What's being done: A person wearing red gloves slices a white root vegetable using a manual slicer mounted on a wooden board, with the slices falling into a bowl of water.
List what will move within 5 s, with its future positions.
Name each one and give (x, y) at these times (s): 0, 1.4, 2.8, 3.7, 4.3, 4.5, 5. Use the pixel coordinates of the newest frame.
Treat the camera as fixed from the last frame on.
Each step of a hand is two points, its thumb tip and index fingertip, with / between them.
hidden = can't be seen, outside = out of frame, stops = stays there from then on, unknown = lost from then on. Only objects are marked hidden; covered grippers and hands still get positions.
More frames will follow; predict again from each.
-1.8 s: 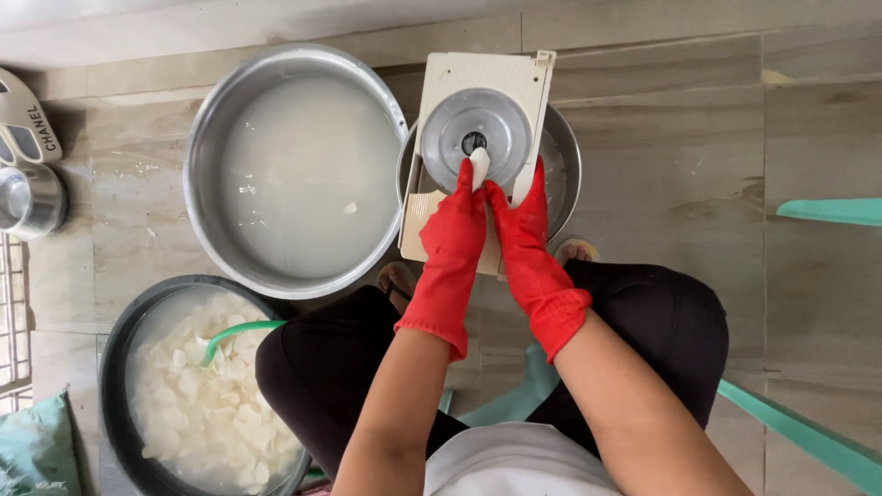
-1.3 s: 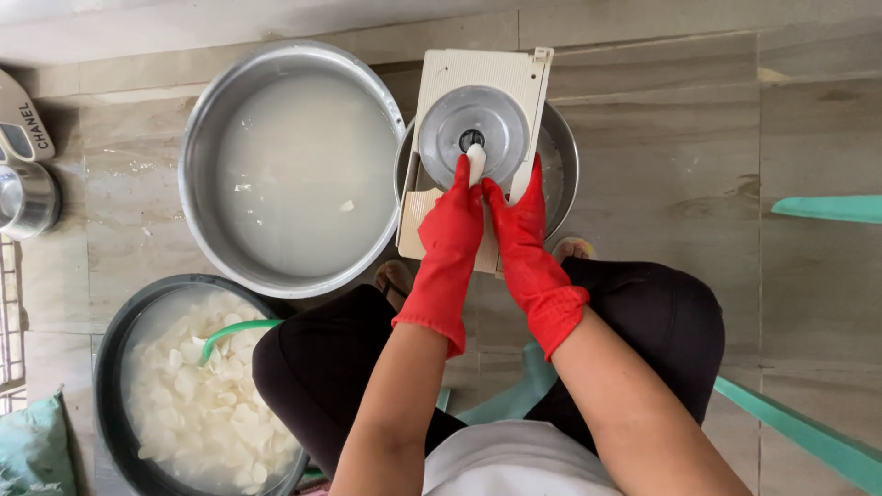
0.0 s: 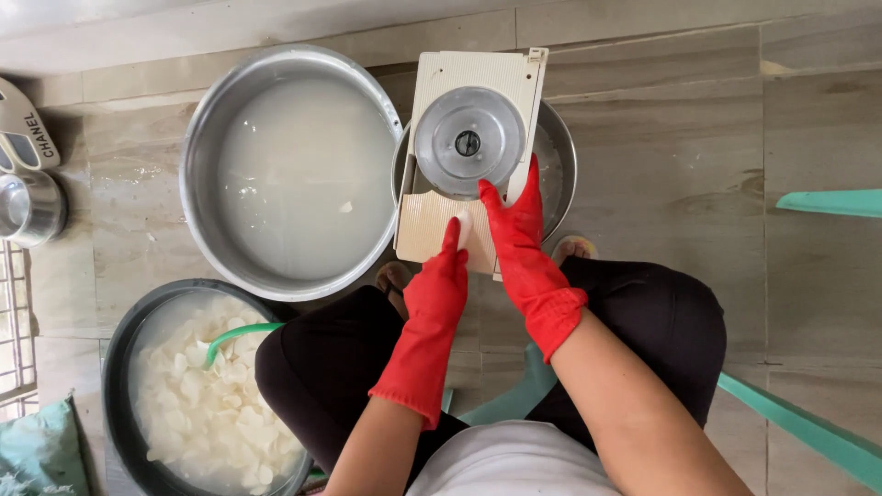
small white root vegetable piece: (462, 227) (467, 206) (475, 162) (468, 195) (463, 217) stops
left hand: (462, 259)/(454, 224) (469, 229)/(458, 198) (473, 153)/(475, 130) (464, 184)/(443, 148) (454, 221)/(422, 182) (450, 220)/(420, 185) (486, 232)/(476, 226)

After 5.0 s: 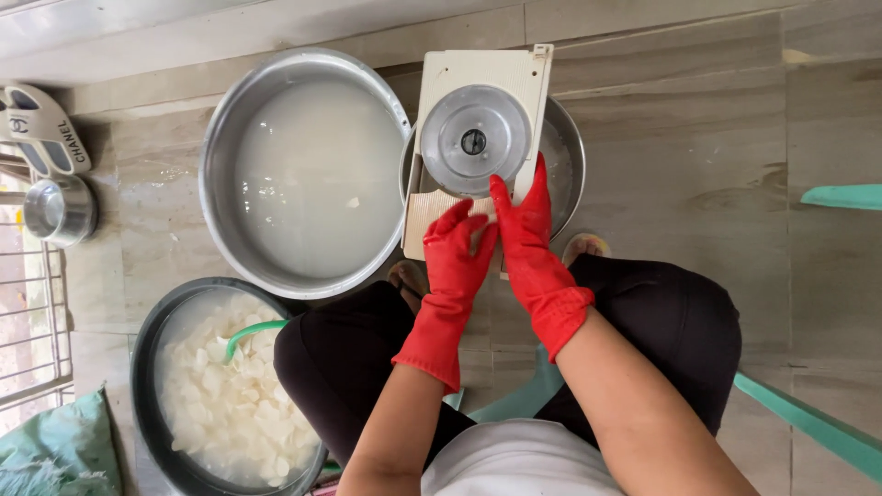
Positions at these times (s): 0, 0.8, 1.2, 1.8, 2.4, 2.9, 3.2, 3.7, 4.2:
small white root vegetable piece: (478, 211) (467, 212) (462, 213) (476, 189) (471, 166) (474, 168) hidden hidden hidden
left hand: (494, 226)/(484, 219) (460, 212)/(450, 184) (471, 221)/(457, 213) (478, 203)/(474, 210) (479, 171)/(465, 148) (481, 176)/(459, 136) (475, 221)/(459, 181) (473, 212)/(464, 171) (471, 214)/(469, 173)

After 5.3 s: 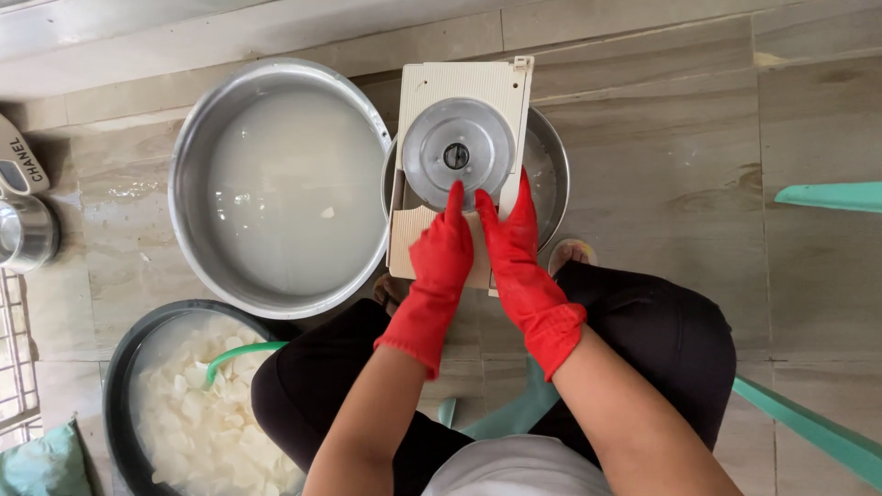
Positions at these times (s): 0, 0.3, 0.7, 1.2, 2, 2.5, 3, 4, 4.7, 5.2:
cream slicer board with round metal disc: (459, 167) (458, 171) (457, 172) (457, 170) (461, 174) (458, 170) (455, 170) (462, 176) (482, 168) (483, 165)
left hand: (458, 229)/(456, 188) (470, 194)/(459, 149) (470, 184)/(448, 152) (466, 225)/(448, 188) (469, 196)/(449, 161) (469, 204)/(450, 167) (469, 212)/(451, 177) (451, 176)/(445, 144) (465, 256)/(472, 247) (295, 232)/(276, 211)
right hand: (474, 186)/(520, 163) (476, 182)/(519, 159) (475, 188)/(518, 163) (477, 190)/(522, 166) (475, 189)/(519, 162) (473, 192)/(518, 164) (474, 192)/(518, 164) (474, 190)/(519, 163) (496, 183)/(540, 169) (513, 190)/(544, 173)

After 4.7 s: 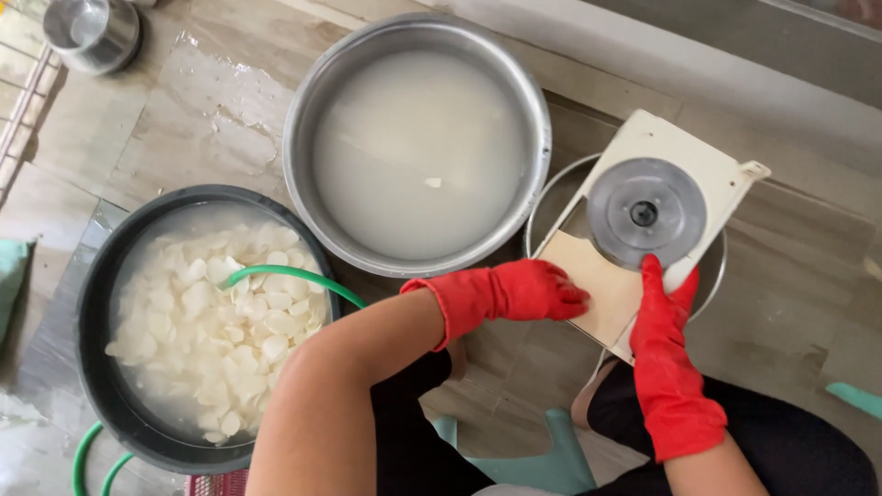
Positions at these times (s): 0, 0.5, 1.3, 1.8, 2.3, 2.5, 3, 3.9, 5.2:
long peeled white root vegetable: hidden hidden hidden (506, 198) (465, 203) (476, 176) (688, 223) (715, 291) (651, 272)
cream slicer board with round metal disc: (641, 227) (660, 232) (665, 246) (678, 239) (688, 237) (711, 240) (703, 237) (750, 282) (686, 224)
left hand: (569, 305)/(584, 300) (376, 186)/(366, 155) (456, 174)/(437, 151) (503, 227)/(483, 194) (470, 201)/(475, 207) (482, 168)/(483, 189) (718, 275)/(687, 204) (734, 354)/(703, 253) (653, 314)/(645, 251)
right hand: (642, 247)/(688, 253) (676, 271)/(707, 265) (686, 296)/(720, 287) (702, 289)/(736, 280) (708, 286)/(741, 277) (727, 289)/(765, 277) (716, 250)/(765, 251) (808, 275)/(801, 240) (682, 243)/(722, 241)

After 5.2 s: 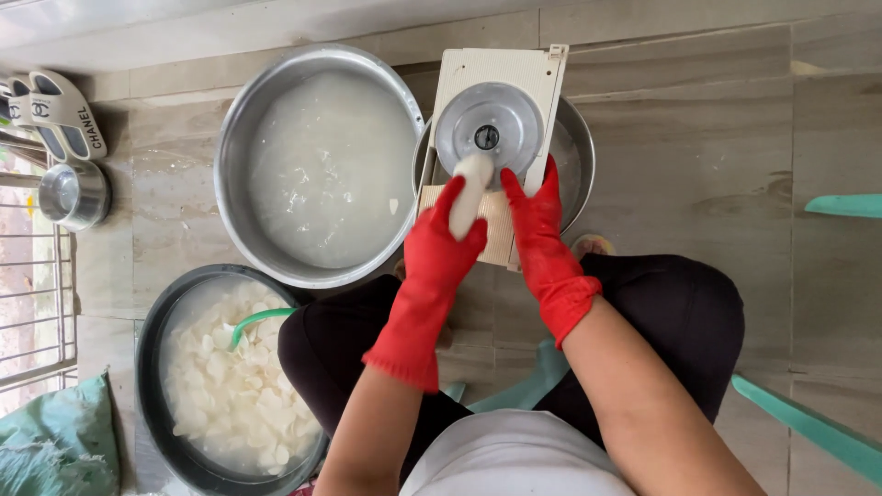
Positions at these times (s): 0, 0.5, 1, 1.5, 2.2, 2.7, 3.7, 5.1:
long peeled white root vegetable: (469, 193) (472, 186) (468, 203) (465, 235) (471, 187) (470, 208) (465, 241) (469, 232)
left hand: (484, 223)/(458, 180) (489, 214)/(460, 170) (482, 230)/(457, 186) (478, 263)/(457, 220) (488, 215)/(460, 172) (489, 237)/(460, 192) (480, 269)/(455, 228) (486, 257)/(457, 217)

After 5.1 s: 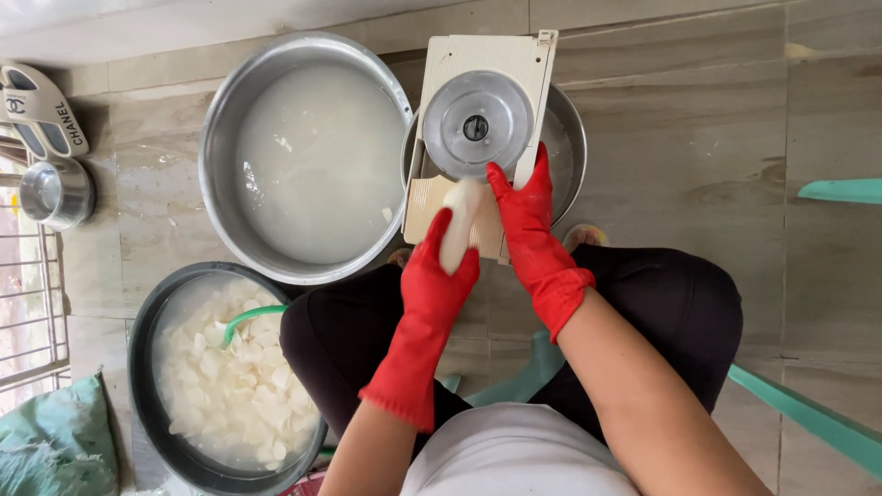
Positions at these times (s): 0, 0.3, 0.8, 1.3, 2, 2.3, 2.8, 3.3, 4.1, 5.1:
long peeled white root vegetable: (459, 225) (458, 225) (452, 236) (455, 237) (464, 183) (463, 206) (464, 186) (462, 175) (460, 218) (463, 187)
left hand: (477, 249)/(446, 210) (478, 253)/(446, 209) (472, 263)/(439, 222) (474, 262)/(441, 222) (482, 205)/(448, 165) (482, 229)/(446, 191) (482, 208)/(447, 172) (481, 195)/(444, 160) (479, 241)/(444, 202) (483, 206)/(446, 172)

